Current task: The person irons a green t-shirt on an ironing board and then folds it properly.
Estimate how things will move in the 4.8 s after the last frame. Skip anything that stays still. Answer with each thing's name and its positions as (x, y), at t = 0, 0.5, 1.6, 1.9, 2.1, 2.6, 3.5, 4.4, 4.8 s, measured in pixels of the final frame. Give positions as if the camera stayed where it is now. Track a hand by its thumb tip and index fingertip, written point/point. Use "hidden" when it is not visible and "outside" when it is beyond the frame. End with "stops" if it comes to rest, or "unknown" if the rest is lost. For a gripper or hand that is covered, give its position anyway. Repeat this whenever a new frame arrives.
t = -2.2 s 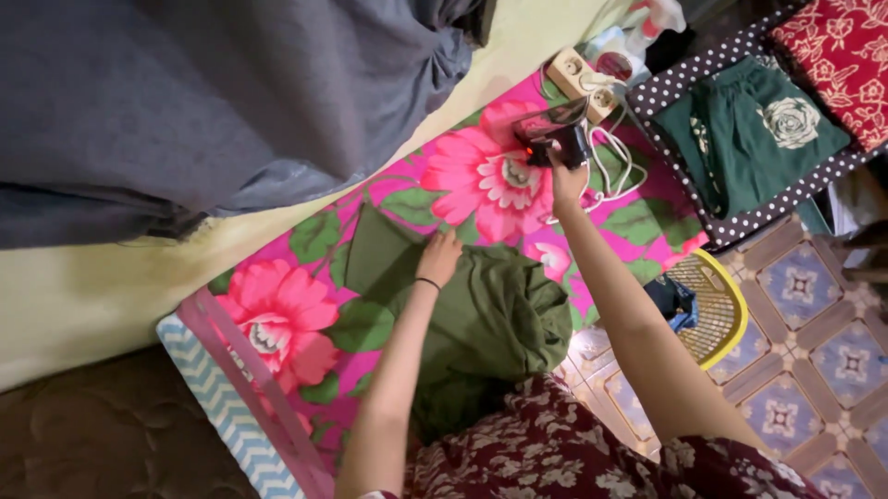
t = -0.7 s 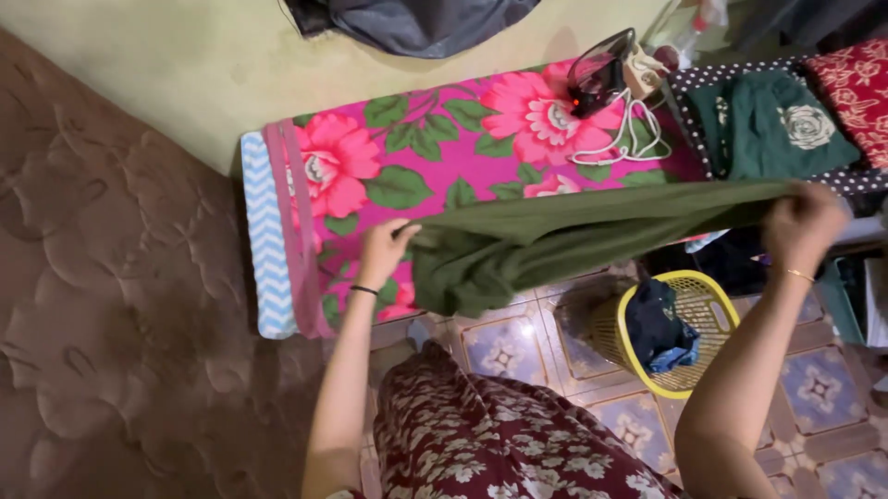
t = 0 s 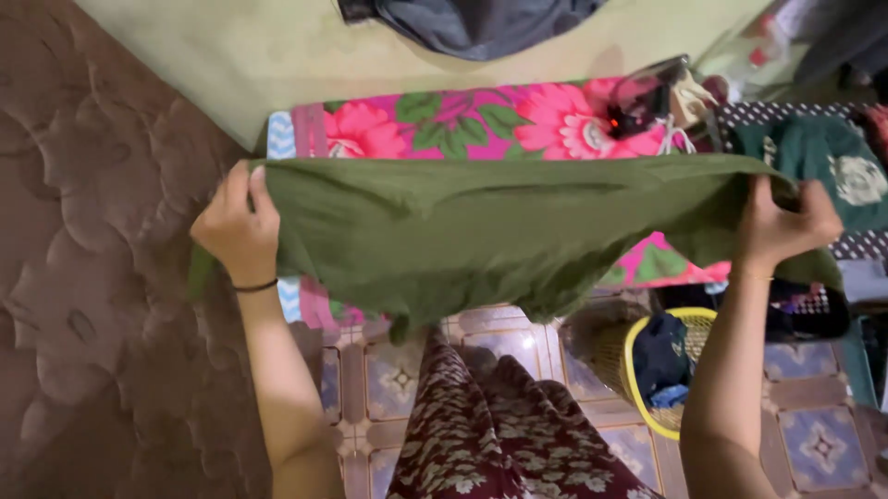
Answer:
olive green t-shirt: (493, 229) (439, 200) (425, 187) (422, 201) (424, 203) (433, 216) (434, 218) (427, 217) (426, 242)
left hand: (254, 168)/(246, 163) (303, 139)/(301, 142) (336, 248)/(316, 228) (342, 289)/(328, 286) (346, 285)/(336, 285) (329, 280)/(330, 281) (319, 299)/(320, 297) (321, 297)/(317, 309) (323, 276)/(323, 280)
right hand: (768, 183)/(785, 203) (581, 110)/(597, 123) (571, 205)/(588, 205) (596, 194)/(617, 192) (554, 247)/(565, 253) (561, 266)/(574, 263) (580, 261)/(584, 262) (573, 272)/(578, 271) (551, 249)/(561, 257)

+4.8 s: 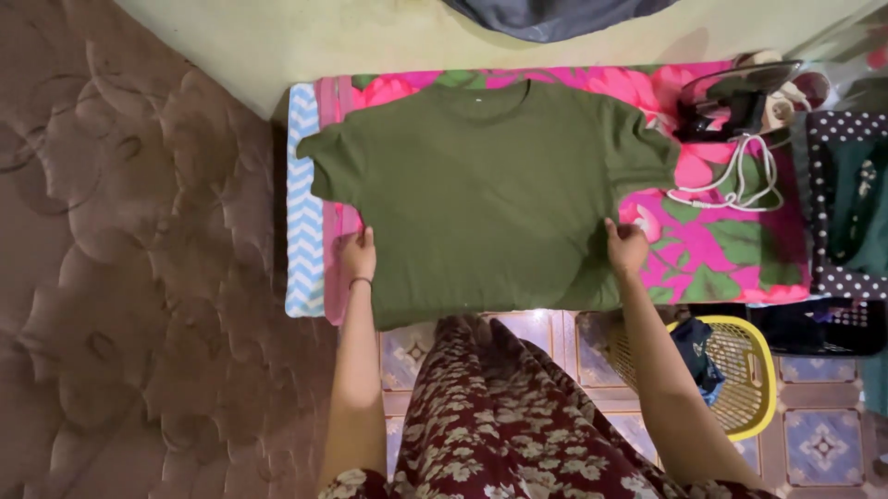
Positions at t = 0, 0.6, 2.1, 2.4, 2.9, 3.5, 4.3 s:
olive green t-shirt: (488, 201) (470, 193) (522, 164) stops
black iron with white cord: (728, 104) (728, 104) (667, 214) (612, 255) (610, 201) (632, 141) (574, 178)
left hand: (368, 227)/(365, 231) (348, 191)/(337, 181) (456, 217)/(445, 192) (457, 216)/(451, 189) (456, 202)/(450, 176) stops
right hand: (610, 220)/(618, 229) (600, 187)/(607, 175) (653, 218)/(667, 210) (589, 265)/(618, 258) (595, 206)/(619, 217) (612, 142)/(642, 154) (555, 191)/(583, 198)

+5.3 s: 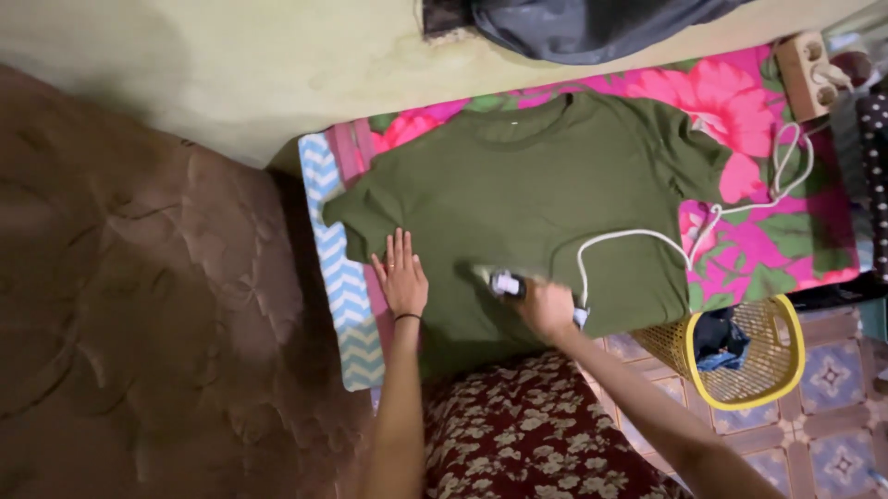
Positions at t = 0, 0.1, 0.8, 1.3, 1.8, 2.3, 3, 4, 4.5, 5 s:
olive green t-shirt: (534, 229) (534, 229) (534, 229) (534, 229) (534, 229) (534, 229) (540, 220) (549, 240) (553, 193) (542, 217)
black iron with white cord: (524, 292) (517, 240) (492, 255) (462, 249) (442, 170) (603, 288) (716, 239) (753, 260) stops
left hand: (415, 255)/(405, 231) (416, 256)/(406, 232) (406, 257)/(393, 230) (405, 253)/(394, 227) (406, 256)/(396, 230) (406, 253)/(396, 223) (409, 261)/(385, 252) (397, 213)/(386, 206) (411, 136)/(390, 128) (429, 308)/(420, 306)
right hand: (514, 301)/(530, 283) (498, 249)/(522, 244) (475, 252)/(496, 253) (447, 250)/(471, 253) (424, 160)/(445, 168) (590, 286)/(612, 286) (722, 223)/(749, 237) (667, 160)/(670, 149) (664, 92)/(680, 80) (669, 278)/(687, 272)

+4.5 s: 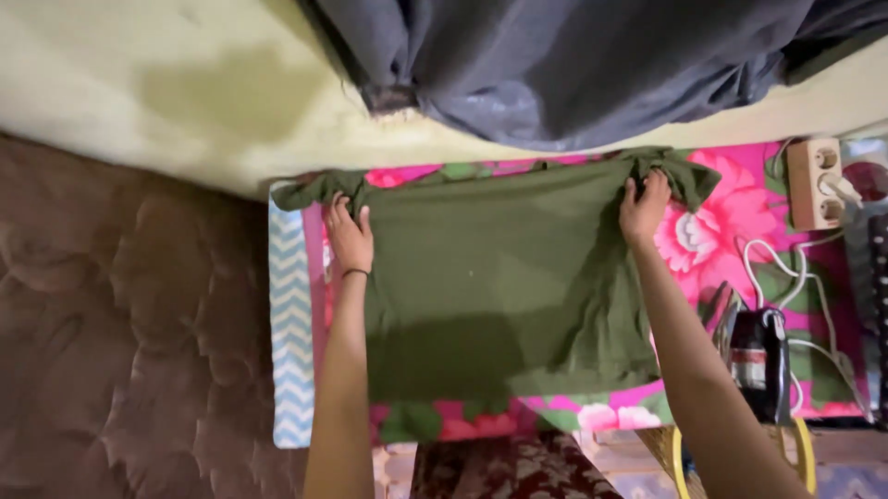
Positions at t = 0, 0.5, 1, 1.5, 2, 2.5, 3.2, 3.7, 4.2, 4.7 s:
olive green t-shirt: (499, 277) (494, 293) (500, 308) (506, 307) (502, 306) (506, 298) (503, 309) (500, 316) (504, 299) (512, 313)
left hand: (364, 206)/(345, 197) (377, 376)/(369, 372) (381, 415)/(383, 395) (364, 416)/(367, 401) (378, 436)/(378, 423) (376, 320)/(376, 317) (375, 398)/(374, 400) (374, 415)/(359, 413) (433, 345)/(418, 315) (382, 291)/(376, 283)
right hand: (630, 180)/(647, 170) (631, 374)/(652, 369) (655, 380)/(660, 369) (677, 397)/(673, 385) (658, 415)/(656, 396) (669, 380)/(675, 377) (653, 399)/(664, 399) (653, 416)/(664, 415) (620, 301)/(635, 281) (652, 268)/(667, 259)

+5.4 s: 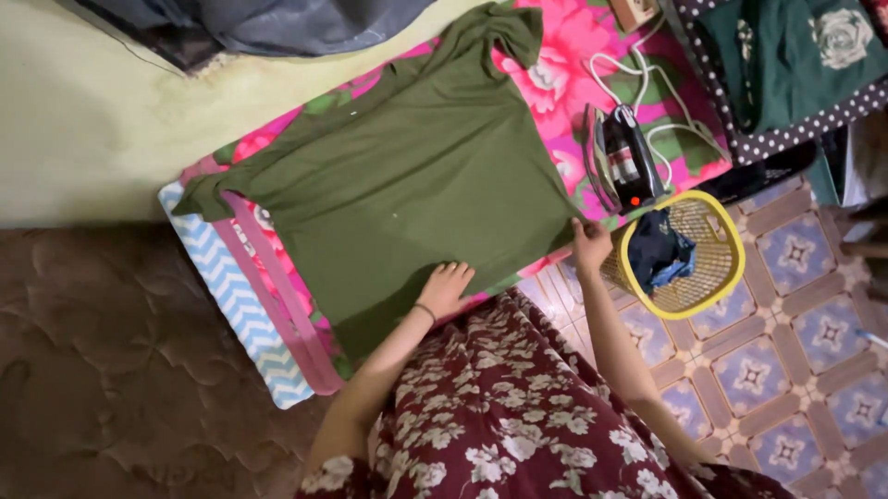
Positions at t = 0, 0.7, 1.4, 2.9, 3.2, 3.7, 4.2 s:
olive green t-shirt: (413, 194) (412, 202) (412, 202) (412, 202) (410, 216) (401, 199) (396, 194)
black iron with white cord: (620, 158) (611, 151) (515, 203) (456, 177) (429, 226) (375, 186) (362, 308)
left hand: (478, 301)/(469, 272) (447, 315)/(433, 301) (419, 290)/(366, 234) (411, 297)/(367, 246) (343, 303)/(301, 298) (341, 343)/(323, 350) (328, 353)/(317, 362)
right hand: (577, 218)/(586, 224) (610, 151)/(649, 139) (497, 220)/(520, 194) (444, 198)/(466, 172) (436, 235)/(445, 225) (360, 203)/(389, 186) (368, 319)/(368, 308)

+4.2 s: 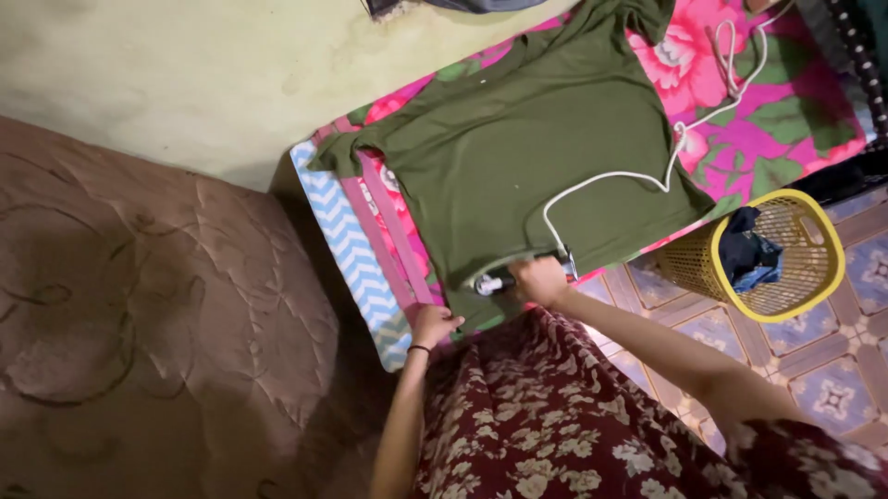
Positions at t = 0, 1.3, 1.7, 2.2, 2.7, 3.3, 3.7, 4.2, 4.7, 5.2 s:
olive green t-shirt: (538, 173) (502, 190) (502, 190) (520, 196) (524, 204) (525, 222) (530, 228) (558, 261) (568, 152) (532, 174)
black iron with white cord: (516, 274) (713, 166) (763, 160) (883, 32) (834, 76) stops
left hand: (463, 318)/(450, 325) (414, 253)/(397, 243) (438, 231)/(411, 217) (429, 203)/(392, 201) (427, 217)/(408, 206) (443, 261)/(421, 271) (421, 256)/(393, 237) (496, 319)/(462, 271) (431, 209)/(423, 189) (435, 302)/(439, 286)
right hand: (517, 286)/(518, 276) (654, 178)/(693, 184) (727, 181)/(737, 169) (784, 76)/(793, 69) (720, 132)/(746, 136) (648, 175)/(673, 156) (664, 150)/(682, 118) (669, 242)/(666, 180) (738, 99)/(756, 84) (692, 234)/(692, 218)

